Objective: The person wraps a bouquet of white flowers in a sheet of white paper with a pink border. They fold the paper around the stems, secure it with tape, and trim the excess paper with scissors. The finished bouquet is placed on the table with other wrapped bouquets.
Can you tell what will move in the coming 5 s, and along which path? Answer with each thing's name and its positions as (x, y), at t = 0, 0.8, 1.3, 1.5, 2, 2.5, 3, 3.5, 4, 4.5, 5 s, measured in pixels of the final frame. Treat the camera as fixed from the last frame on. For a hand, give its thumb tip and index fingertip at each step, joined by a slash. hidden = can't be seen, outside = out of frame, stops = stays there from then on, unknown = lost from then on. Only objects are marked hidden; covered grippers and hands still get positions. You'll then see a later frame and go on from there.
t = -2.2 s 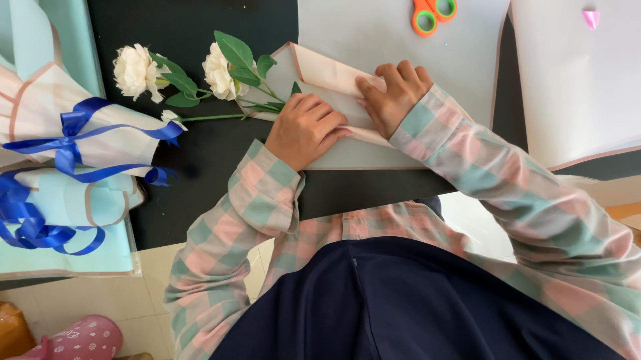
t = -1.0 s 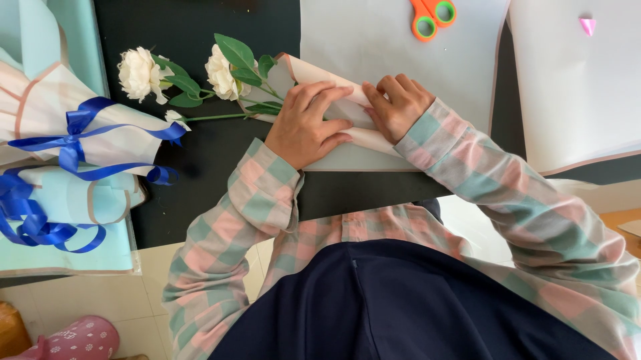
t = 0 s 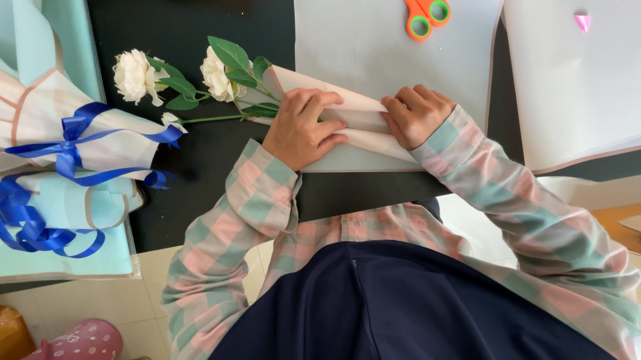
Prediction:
bunch of white flowers: (203, 87) (203, 87) (203, 85) (203, 83) (203, 74) (205, 71) (205, 69) (209, 62) stops
left hand: (353, 137)/(338, 125) (350, 134)/(339, 126) (351, 131)/(341, 123) (351, 128)/(333, 127) (350, 126)/(335, 125) (350, 128)/(341, 123) (349, 125)/(339, 116) (354, 130)/(348, 118) stops
right hand: (388, 109)/(389, 105) (376, 120)/(373, 107) (380, 120)/(383, 109) (380, 127)/(379, 112) (376, 142)/(371, 122) (377, 143)/(371, 125) (392, 149)/(387, 130) (399, 149)/(390, 133) (454, 162)/(456, 148) (450, 153)/(451, 152) (393, 136)/(388, 117)

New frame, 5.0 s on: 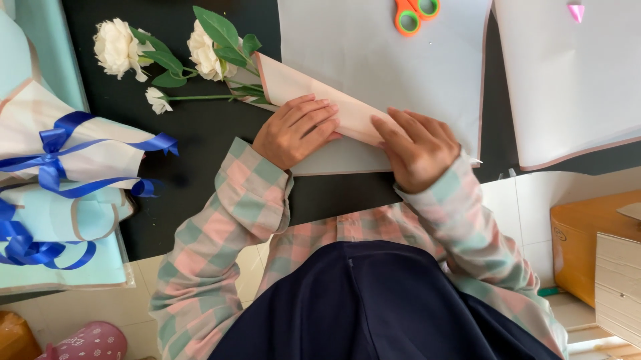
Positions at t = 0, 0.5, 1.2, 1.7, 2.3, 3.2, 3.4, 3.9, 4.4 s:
right hand: (384, 136)/(378, 117) (391, 106)/(381, 102) (380, 101)/(387, 100) (387, 105)/(387, 118) (378, 114)/(378, 115) (375, 123)/(373, 122) (375, 123)/(372, 121) (379, 128)/(379, 122) (378, 128)/(380, 127)

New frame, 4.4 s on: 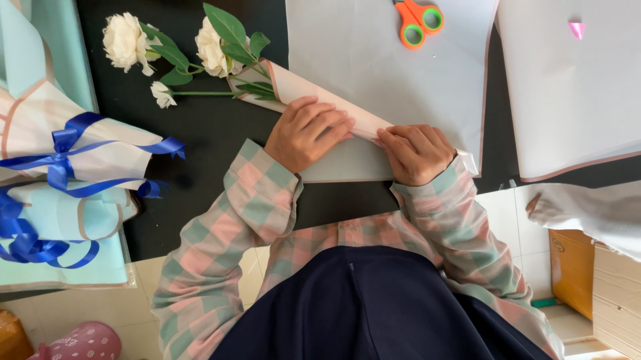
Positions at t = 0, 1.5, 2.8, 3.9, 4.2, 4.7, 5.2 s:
white wrapping paper with pink border: (358, 118) (363, 117) (365, 117) (376, 128) stops
bunch of white flowers: (197, 60) (194, 62) (201, 53) (274, 68) (282, 72) stops
left hand: (354, 129)/(350, 120) (365, 121)/(363, 120) (371, 128)/(368, 123) (373, 141)/(375, 133) (370, 139)/(370, 131) stops
right hand: (383, 137)/(384, 135) (415, 140)/(417, 138) (406, 149)/(412, 132) (510, 197)/(510, 198) (534, 191)/(537, 196) (545, 188)/(543, 194) (548, 193)/(544, 190)

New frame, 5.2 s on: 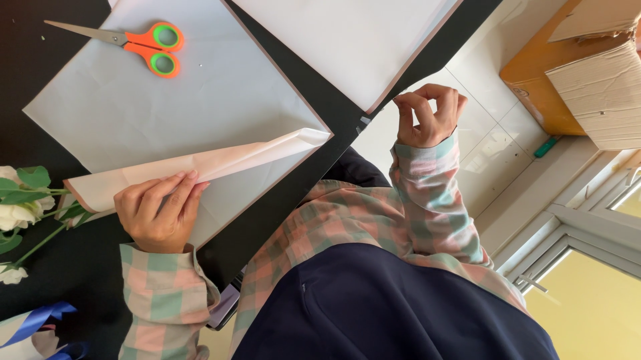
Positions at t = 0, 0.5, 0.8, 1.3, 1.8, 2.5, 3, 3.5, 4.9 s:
white wrapping paper with pink border: (195, 167) (195, 167) (189, 167) (172, 177) (174, 177) (180, 174) stops
bunch of white flowers: (22, 208) (12, 211) outside outside outside outside outside outside outside
small piece of clear tape: (395, 100) (392, 128) (312, 162) (220, 176) hidden hidden hidden hidden (215, 192)
left hand: (202, 179)/(193, 173) (201, 180)/(194, 173) (194, 180)/(191, 174) (177, 191)/(177, 185) (183, 192)/(182, 183) (192, 182)/(188, 177) stops
right hand: (414, 95)/(402, 99) (393, 126)/(397, 127) (314, 165)/(320, 161) (217, 172)/(228, 172) (307, 108)/(297, 109) (255, 159)/(256, 140) (249, 160)/(256, 154) (263, 160)/(262, 156) (232, 183)/(223, 188)

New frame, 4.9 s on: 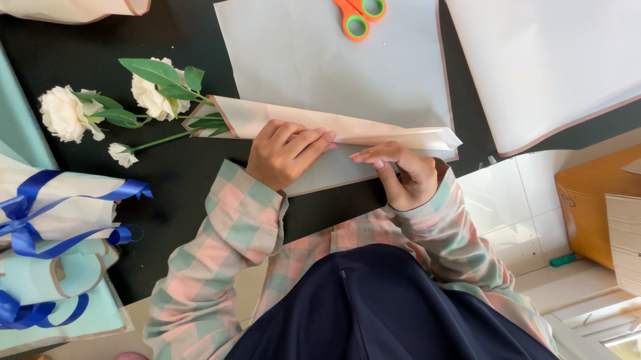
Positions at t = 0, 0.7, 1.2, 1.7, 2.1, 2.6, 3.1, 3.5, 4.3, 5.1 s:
small piece of clear tape: (354, 158) (351, 150) (356, 134) (348, 141) hidden hidden hidden hidden hidden hidden
right hand: (376, 157)/(363, 158) (369, 161)/(369, 153) (365, 138)/(358, 136) (356, 135)/(357, 142) (358, 129)/(355, 141) (353, 129)/(357, 147) (358, 134)/(357, 147) (349, 139)/(355, 144) (361, 127)/(360, 135) (356, 136)/(354, 140)

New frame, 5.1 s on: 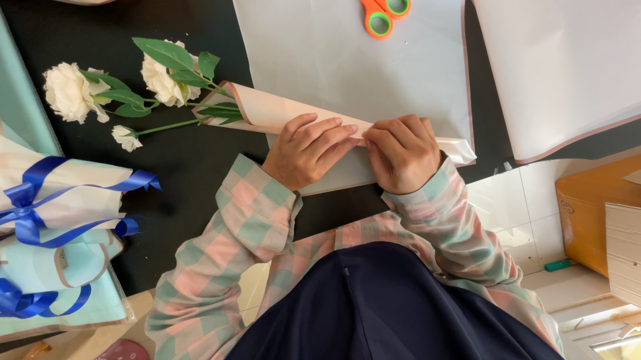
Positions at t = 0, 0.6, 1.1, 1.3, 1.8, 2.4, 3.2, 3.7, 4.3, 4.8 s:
white wrapping paper with pink border: (346, 123) (345, 125) (344, 125) (343, 125) (345, 125) (329, 124) (342, 122) (344, 127) stops
bunch of white flowers: (142, 91) (144, 91) (143, 85) (143, 85) (143, 87) (141, 90) (145, 90) (185, 81) (208, 85) (210, 84)
left hand: (355, 139)/(350, 134) (348, 141)/(348, 139) (347, 136)/(345, 136) (347, 138)/(345, 137) (340, 140)/(339, 130) (319, 136)/(312, 121) (355, 141)/(354, 137) (353, 136)/(351, 142) stops
right hand: (372, 136)/(369, 140) (366, 138)/(366, 148) (364, 139)/(363, 144) (368, 138)/(363, 146) (376, 136)/(370, 143) (362, 140)/(369, 133) (367, 142)/(365, 141) (472, 185)/(468, 180) (542, 161)/(539, 167) (546, 162)/(541, 166)

